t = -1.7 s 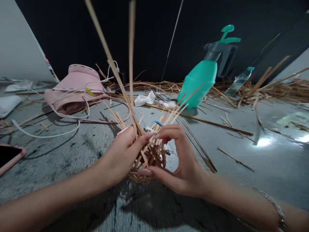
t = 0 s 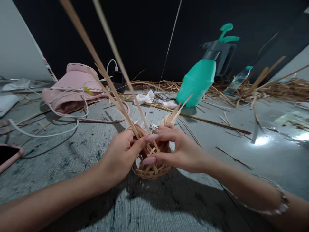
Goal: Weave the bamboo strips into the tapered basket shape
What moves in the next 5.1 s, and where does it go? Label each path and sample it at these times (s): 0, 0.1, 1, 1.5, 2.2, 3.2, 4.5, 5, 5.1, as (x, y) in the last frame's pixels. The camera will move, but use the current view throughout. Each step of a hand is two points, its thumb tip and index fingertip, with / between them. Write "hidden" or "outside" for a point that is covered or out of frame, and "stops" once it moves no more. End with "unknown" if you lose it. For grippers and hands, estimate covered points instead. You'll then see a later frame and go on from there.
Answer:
woven bamboo basket: (151, 157) (152, 156) (149, 126) (148, 134) (145, 172) (153, 177) (154, 178) (154, 182) (155, 182)
long pink clip: (134, 124) (134, 122) (134, 100) (148, 109) (141, 128) (150, 129) (145, 128) stops
left hand: (151, 134)/(150, 142) (152, 133)/(149, 145) (122, 86)/(124, 101) (148, 123)/(146, 117) (140, 136)/(144, 122) (149, 141)/(152, 143) (145, 139)/(146, 144) stops
right hand: (140, 157)/(166, 156) (141, 159)/(163, 156) (158, 143)/(165, 141) (160, 150)/(158, 149) (166, 183)/(166, 179) (178, 185)/(175, 176) (167, 181)/(169, 171) (165, 184)/(163, 168) (164, 179)/(166, 170)

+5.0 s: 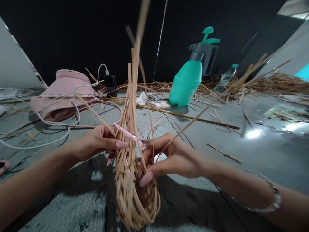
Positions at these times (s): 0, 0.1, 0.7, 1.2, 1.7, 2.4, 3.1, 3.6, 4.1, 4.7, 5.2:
woven bamboo basket: (135, 187) (136, 187) (134, 181) (133, 176) (131, 181) (128, 172) (125, 169) (135, 162) (136, 171) (136, 172) (141, 173)
long pink clip: (128, 134) (129, 134) (127, 133) (123, 130) (117, 140) (123, 126) (127, 126) (131, 124) (126, 133) (132, 135) (132, 138)
left hand: (129, 145)/(130, 149) (129, 145)/(130, 149) (127, 143)/(131, 144) (122, 140)/(122, 146) (118, 145)/(115, 149) (125, 137)/(128, 140) (133, 139)/(131, 139) (123, 124)/(132, 126) unknown
right hand: (142, 189)/(144, 173) (142, 184)/(147, 174) (135, 177)/(146, 120) (135, 162)/(168, 117) (129, 182)/(145, 157) (133, 168)/(139, 165) (133, 148)/(139, 157) (133, 149)/(143, 155) (138, 163)/(150, 166) (135, 154)/(152, 159) (133, 160)/(160, 158)

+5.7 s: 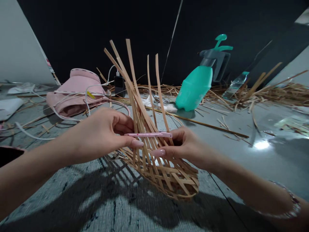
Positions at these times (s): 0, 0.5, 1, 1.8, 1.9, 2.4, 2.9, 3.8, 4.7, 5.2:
left hand: (145, 143)/(147, 138) (145, 145)/(149, 141) (148, 144)/(143, 145) (148, 129)/(149, 136) (150, 129)/(151, 135) (150, 129)/(149, 135) (149, 136)/(148, 141) (149, 140)/(153, 138) (146, 146)/(151, 136) (152, 146)/(154, 138)
right hand: (150, 155)/(174, 154) (150, 148)/(157, 152) (156, 134)/(165, 151) (153, 136)/(170, 156) (152, 138)/(170, 157) (154, 135)/(172, 157) (154, 135)/(169, 156) (156, 133)/(169, 155) (156, 134)/(169, 154) (155, 136)/(169, 154)

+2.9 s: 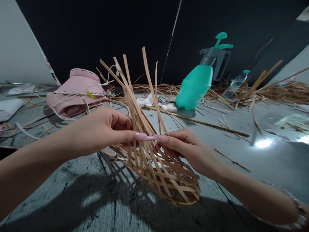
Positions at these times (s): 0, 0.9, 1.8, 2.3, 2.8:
left hand: (148, 137)/(148, 141) (148, 141)/(152, 138) (146, 146)/(151, 137) (152, 146)/(154, 138) (150, 143)/(153, 135)
right hand: (153, 136)/(169, 156) (156, 134)/(169, 155) (156, 134)/(169, 155) (155, 137)/(169, 154) (151, 152)/(162, 158)

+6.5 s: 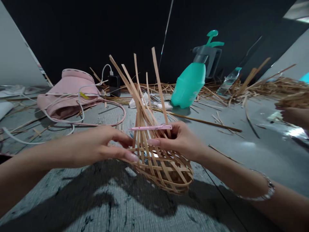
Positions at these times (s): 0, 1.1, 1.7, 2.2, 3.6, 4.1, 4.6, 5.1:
woven bamboo basket: (157, 163) (146, 165) (147, 169) (148, 173) (145, 171) (147, 177) (149, 181) (147, 179)
long pink clip: (151, 128) (146, 133) (146, 132) hidden (143, 135) (138, 136) (136, 136) (133, 134)
left hand: (136, 150)/(137, 147) (143, 131)/(149, 130) (140, 129)/(147, 129) unknown
right hand: (146, 145)/(160, 146) (156, 123)/(158, 144) (153, 137)/(156, 143) (144, 172)/(165, 162) (143, 142)/(152, 147) (144, 136)/(158, 152) (141, 139)/(156, 152) (147, 135)/(159, 152)

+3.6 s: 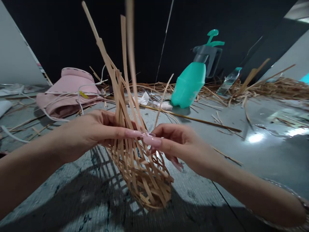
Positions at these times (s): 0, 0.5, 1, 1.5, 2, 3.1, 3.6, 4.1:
woven bamboo basket: (141, 171) (143, 176) (144, 180) (142, 179) (127, 168) (120, 169) (118, 170) (111, 173)
long pink clip: (140, 135) (135, 136) (133, 135) (130, 134) (149, 110) (176, 116) hidden hidden
left hand: (142, 135)/(146, 133) (142, 142)/(142, 136) (148, 143)/(147, 138) (146, 143)/(146, 133) (133, 137)/(131, 133) (125, 140)/(125, 131) (123, 139)/(124, 129) (118, 141)/(122, 134)
right hand: (139, 142)/(148, 146) (140, 136)/(154, 151) (137, 138)/(152, 152) (143, 134)/(156, 151) (158, 110)/(170, 126) (179, 111)/(185, 122) (140, 129)/(152, 142) (117, 140)/(127, 143)

